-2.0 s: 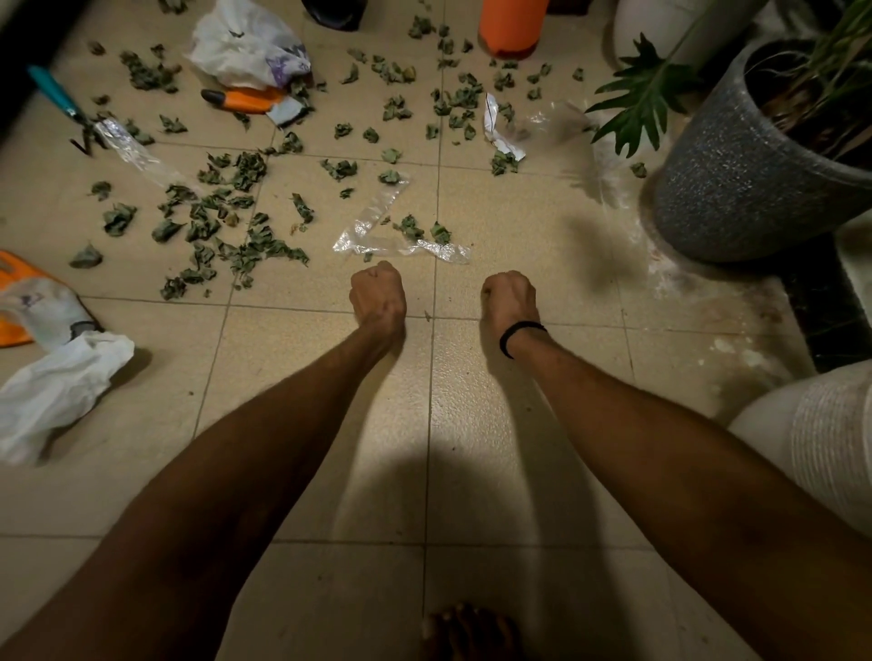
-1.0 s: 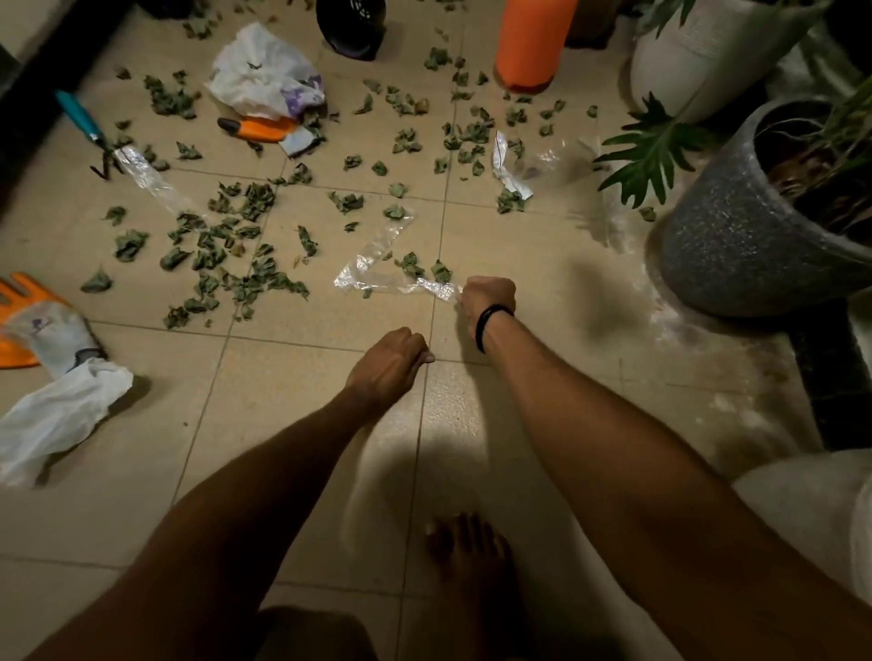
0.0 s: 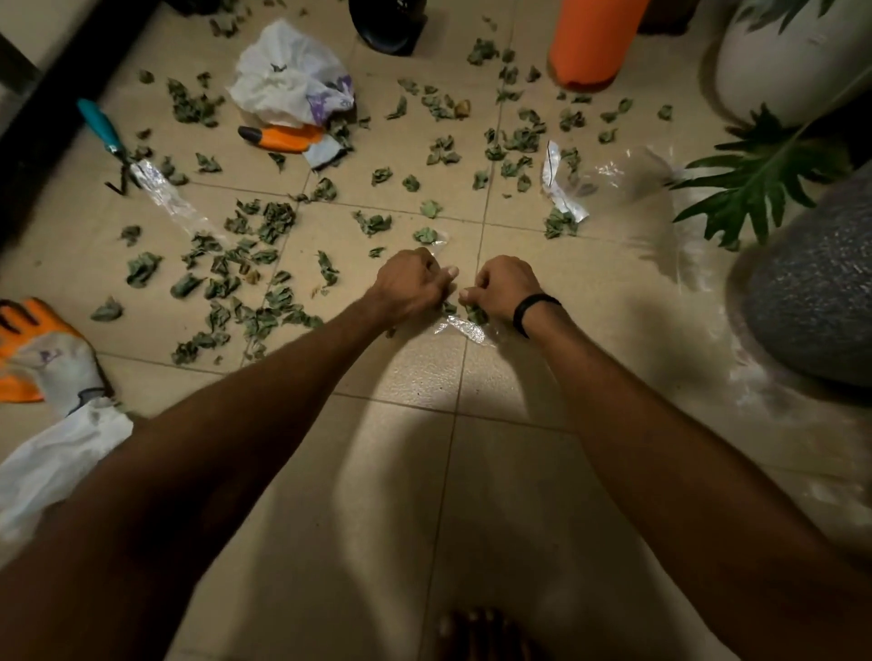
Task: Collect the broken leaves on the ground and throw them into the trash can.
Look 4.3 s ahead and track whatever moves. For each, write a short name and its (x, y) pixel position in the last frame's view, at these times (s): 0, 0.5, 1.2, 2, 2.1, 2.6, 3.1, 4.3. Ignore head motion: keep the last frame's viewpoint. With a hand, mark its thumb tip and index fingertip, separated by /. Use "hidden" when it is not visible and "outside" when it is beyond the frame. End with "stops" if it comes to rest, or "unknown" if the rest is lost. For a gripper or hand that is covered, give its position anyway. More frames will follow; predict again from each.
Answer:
small handful of dried leaves: (474, 312) (476, 286) (473, 307) (483, 298) hidden hidden hidden hidden
left hand: (451, 266)/(434, 275) (455, 299)/(437, 285) (408, 268)/(419, 287) (458, 303)/(443, 298) (460, 304)/(442, 303) (427, 277)/(427, 279) (345, 253)/(355, 284) (446, 325)/(444, 327)
right hand: (461, 296)/(479, 295) (477, 292)/(478, 290) (470, 321)/(477, 322) (490, 297)/(486, 302) (481, 299)/(477, 298) (493, 305)/(490, 302) (438, 313)/(435, 311) (512, 248)/(500, 241)

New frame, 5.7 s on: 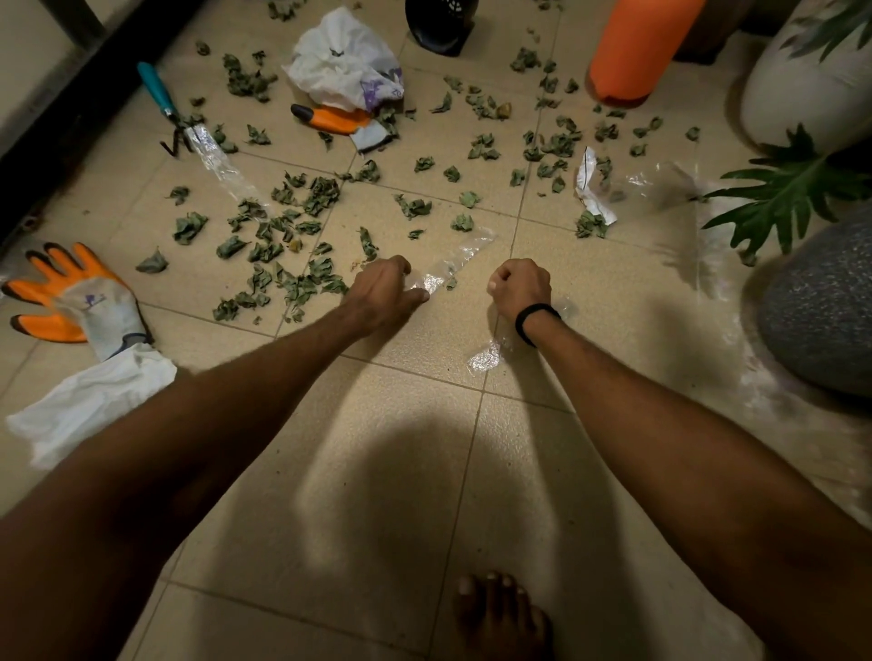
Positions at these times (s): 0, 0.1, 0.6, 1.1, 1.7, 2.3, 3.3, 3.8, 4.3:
clear plastic strip: (447, 267) (437, 265) (418, 277) (430, 318) (406, 314) stops
small handful of dried leaves: hidden hidden hidden (452, 271) (446, 271) (440, 272) (327, 282) (355, 271) (233, 283)
small handful of dried leaves: hidden hidden hidden hidden hidden hidden (281, 288) (284, 287) (133, 270)
left hand: (421, 287)/(408, 272) (416, 284)/(410, 281) (403, 321)/(391, 328) (433, 307)/(401, 331) (401, 287)/(392, 314) (282, 260)/(300, 268) (319, 307)/(290, 289) (286, 292)/(283, 294) (130, 285)/(97, 271)
right hand: (503, 289)/(494, 289) (502, 289)/(491, 289) (490, 282)/(475, 280) (453, 288)/(455, 277) (452, 286)/(442, 290) (422, 259)/(425, 257) (332, 290)/(332, 287) (338, 280)/(339, 274) (213, 285)/(210, 277)

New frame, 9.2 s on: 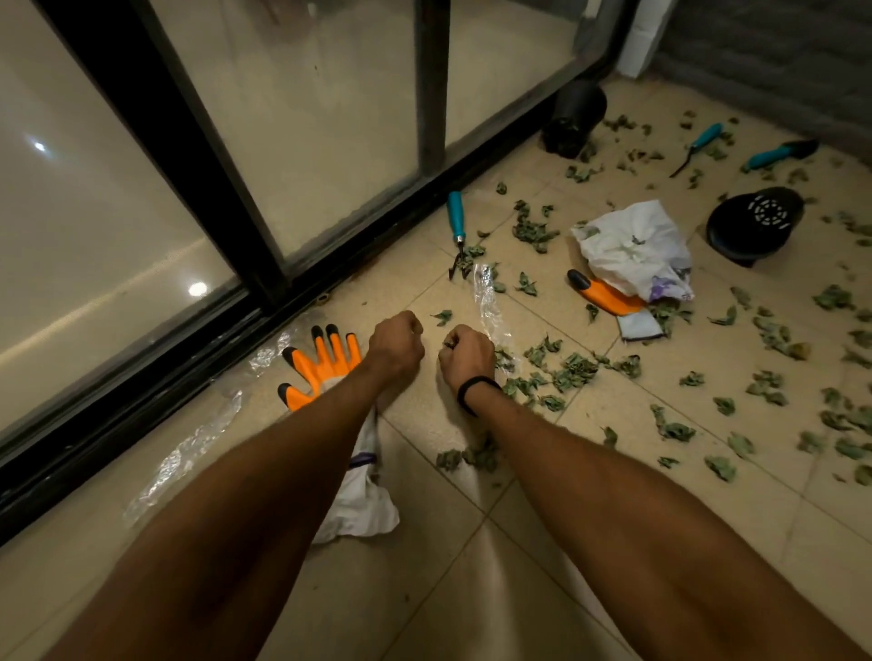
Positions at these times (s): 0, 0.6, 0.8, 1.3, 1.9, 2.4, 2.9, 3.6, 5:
large handful of dried leaves: hidden hidden hidden hidden hidden (475, 460) (492, 460) (551, 469) (500, 456)
handful of dried leaf pieces: (463, 458) (463, 458) (463, 458) (463, 458) (458, 459) (455, 460) (456, 464) (459, 470) (482, 450)
left hand: (412, 337)/(420, 335) (453, 324)/(442, 308) (444, 320)/(437, 317) (440, 372)/(429, 379) (457, 425)/(444, 423) (463, 485)/(443, 446) (432, 461)/(436, 461) (450, 439)/(446, 462) (466, 453)/(467, 465)
right hand: (460, 347)/(455, 343) (466, 344)/(464, 351) (481, 357)/(475, 357) (460, 406)/(460, 394) (474, 418)/(470, 433) (481, 473)/(473, 444) (486, 468)/(483, 459) (552, 469)/(546, 463) (504, 452)/(507, 458)

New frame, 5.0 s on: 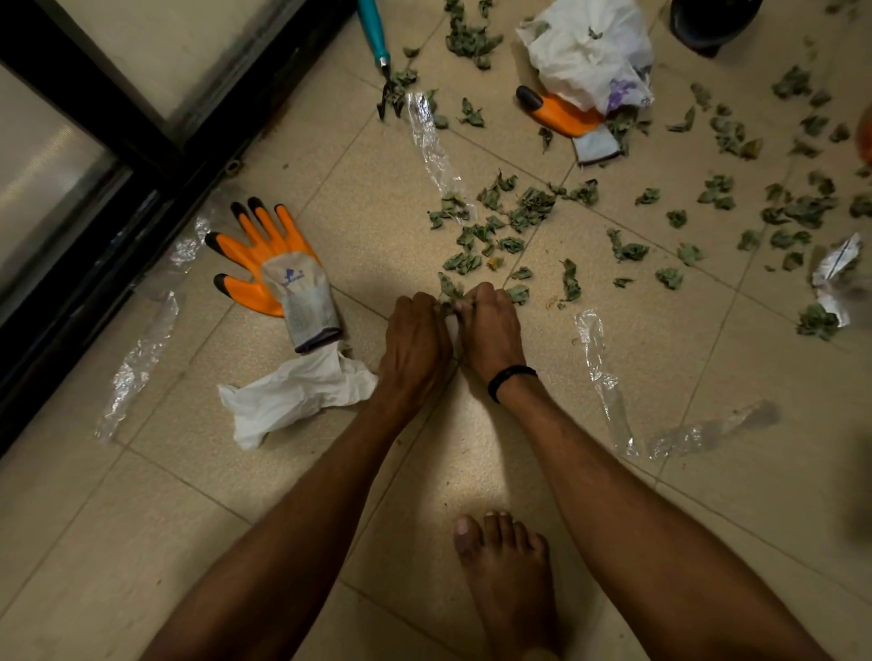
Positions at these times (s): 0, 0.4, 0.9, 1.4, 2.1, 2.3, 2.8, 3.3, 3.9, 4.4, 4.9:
large handful of dried leaves: (463, 305) (474, 316) (466, 305) (515, 304) (522, 298) (524, 296) (529, 293) (550, 295) (517, 296) (521, 320) (528, 320)
handful of dried leaf pieces: (444, 303) (445, 292) hidden hidden hidden hidden hidden hidden hidden (468, 261) (446, 274)
left hand: (429, 308)/(432, 320) (427, 310)/(430, 294) (457, 278)/(441, 288) (444, 290)/(439, 293) (406, 273)/(416, 303) (420, 263)/(422, 301) (461, 339)/(453, 325) (458, 332)/(456, 334) (431, 258)/(446, 285) (480, 268)/(450, 253) (452, 274)/(451, 276)
right hand: (466, 300)/(470, 306) (492, 302)/(481, 291) (462, 305)/(463, 312) (498, 307)/(501, 320) (463, 313)/(471, 316) (488, 301)/(487, 314) (533, 285)/(519, 280) (537, 279)/(532, 282) (499, 296)/(524, 293) (522, 306)/(516, 309) (529, 308)/(512, 290)

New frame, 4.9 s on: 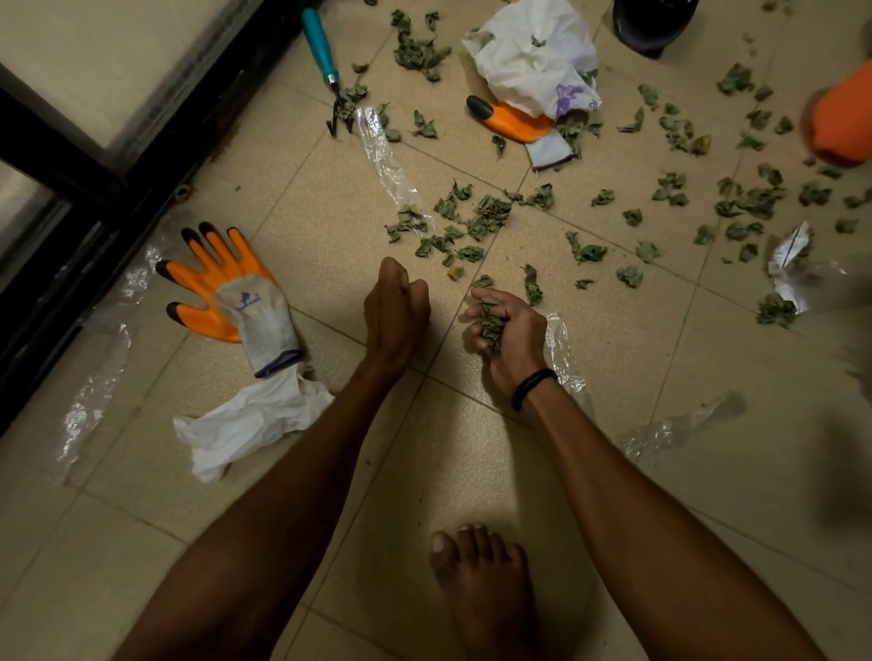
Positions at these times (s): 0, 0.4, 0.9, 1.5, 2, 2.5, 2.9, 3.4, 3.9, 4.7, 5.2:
large handful of dried leaves: (490, 328) (514, 326) (532, 281) (570, 307) (597, 311) (603, 305) (583, 311) (577, 304) (553, 311) (535, 305) (523, 300)
handful of dried leaf pieces: (406, 288) (412, 300) (419, 314) hidden hidden hidden hidden hidden (346, 313) (360, 306) (369, 301)
left hand: (411, 287)/(409, 289) (405, 282)/(414, 305) (446, 312)/(408, 308) (443, 299)/(447, 305) (526, 319)/(514, 297) (511, 295)/(512, 301) (437, 308)/(441, 294) (413, 317)/(417, 318) (360, 307)/(372, 309) (408, 335)/(406, 336) (378, 303)/(383, 296)
right hand: (490, 317)/(472, 300) (516, 309)/(508, 314) (516, 278)/(534, 282) (568, 290)/(571, 291) (595, 302)/(594, 295) (596, 288)/(596, 292) (569, 291)/(576, 292) (571, 283)/(577, 290) (556, 276)/(543, 285) (515, 297)/(511, 297) (524, 287)/(521, 274)

